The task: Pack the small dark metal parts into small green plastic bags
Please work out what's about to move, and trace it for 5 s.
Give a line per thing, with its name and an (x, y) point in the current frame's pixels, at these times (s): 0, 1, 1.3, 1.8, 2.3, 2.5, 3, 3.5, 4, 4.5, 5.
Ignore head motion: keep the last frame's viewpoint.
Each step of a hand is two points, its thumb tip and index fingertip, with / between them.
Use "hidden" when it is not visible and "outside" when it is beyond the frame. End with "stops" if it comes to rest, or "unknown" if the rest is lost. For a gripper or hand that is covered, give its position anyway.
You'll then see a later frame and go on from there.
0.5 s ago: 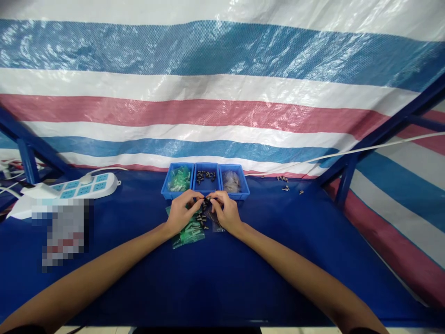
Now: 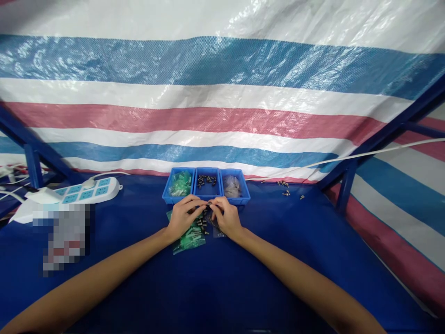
left hand: (204, 206)/(208, 203) (204, 204)/(204, 204) (204, 205)/(204, 206) (204, 206)/(204, 205) (201, 204)/(205, 202) (202, 204)/(207, 201) (203, 207)/(201, 205) (207, 209)/(207, 205) (204, 207)/(205, 202) (200, 204)/(202, 195) (201, 207)/(202, 204)
right hand: (212, 204)/(211, 204) (209, 208)/(207, 203) (210, 208)/(208, 205) (211, 207)/(209, 210) (211, 207)/(209, 210) (211, 207)/(208, 208) (207, 211)/(205, 208) (212, 206)/(208, 210) (212, 206)/(211, 214) (212, 206)/(208, 212) (207, 212)/(204, 207)

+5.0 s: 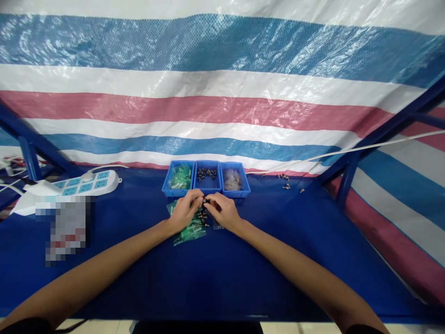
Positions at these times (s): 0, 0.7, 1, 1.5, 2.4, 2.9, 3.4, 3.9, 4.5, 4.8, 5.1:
right hand: (207, 205)/(204, 200) (209, 201)/(209, 203) (209, 201)/(209, 206) (210, 200)/(208, 199) (219, 198)/(220, 209) (214, 194)/(210, 193) (209, 203)/(209, 202) (210, 200)/(209, 198) (210, 200)/(207, 195) (210, 201)/(208, 196) (207, 203)/(206, 198)

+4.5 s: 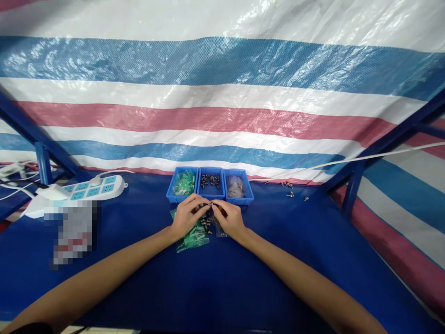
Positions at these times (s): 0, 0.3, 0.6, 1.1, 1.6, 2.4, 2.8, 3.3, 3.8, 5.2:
right hand: (214, 207)/(210, 202) (214, 208)/(212, 202) (211, 210)/(210, 205) (215, 206)/(212, 203) (218, 205)/(212, 206) (212, 210)/(209, 207) (216, 207)/(221, 219) (216, 206)/(211, 207) (215, 208)/(210, 206) (214, 207)/(215, 216)

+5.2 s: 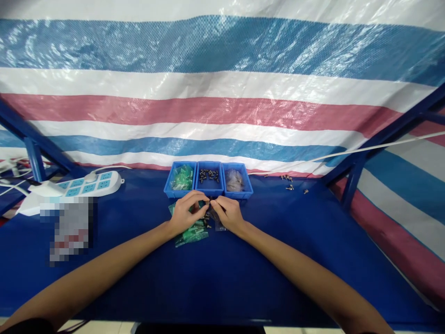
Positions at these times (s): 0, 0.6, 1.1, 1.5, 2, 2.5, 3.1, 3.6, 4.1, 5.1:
small clear plastic bag: hidden hidden hidden hidden (217, 213) (218, 212) (213, 201) (206, 193) (208, 198) (209, 196)
right hand: (212, 201)/(214, 210) (213, 201)/(214, 209) (211, 203)/(207, 197) (209, 206)/(209, 205) (237, 186)/(230, 184) (216, 207)/(223, 207) (217, 203)/(221, 204) (209, 199)/(209, 192) (211, 199)/(210, 200) (212, 201)/(212, 202)

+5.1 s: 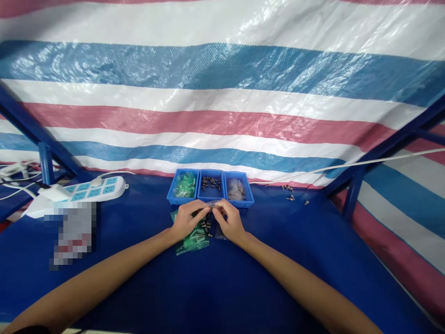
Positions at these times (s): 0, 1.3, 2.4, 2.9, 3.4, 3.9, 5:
small clear plastic bag: (220, 234) (220, 234) (222, 232) (217, 227) (212, 203) (210, 208) (212, 205)
left hand: (209, 210)/(211, 209) (208, 211)/(209, 207) (202, 205)/(204, 198) (203, 205)/(205, 202) (204, 205)/(206, 198) (208, 207)/(207, 208) (209, 208)/(207, 209)
right hand: (214, 210)/(214, 212) (212, 211)/(214, 217) (224, 231)/(227, 226) (221, 231)/(222, 224) (215, 204)/(216, 206) (215, 208)/(215, 209) (214, 207)/(214, 210)

